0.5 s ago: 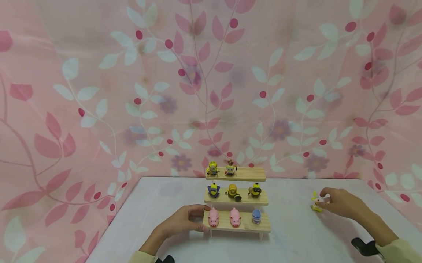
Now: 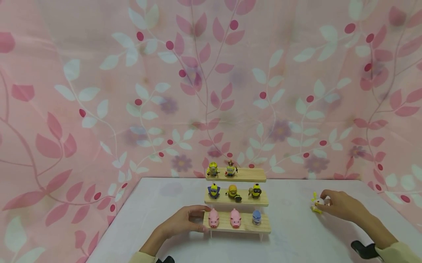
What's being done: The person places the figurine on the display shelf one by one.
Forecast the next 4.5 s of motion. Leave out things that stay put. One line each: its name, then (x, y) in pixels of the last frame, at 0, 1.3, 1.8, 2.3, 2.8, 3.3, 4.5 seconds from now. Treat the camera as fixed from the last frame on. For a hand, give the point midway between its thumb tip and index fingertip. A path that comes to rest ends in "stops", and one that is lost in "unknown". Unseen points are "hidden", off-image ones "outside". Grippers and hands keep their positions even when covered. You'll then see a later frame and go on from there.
white and yellow figurine: (318, 205) (307, 189) (293, 178) (281, 170) (266, 167) (257, 166) hidden
right hand: (319, 206) (305, 192) (292, 181) (281, 174) (266, 169) (258, 168) unknown

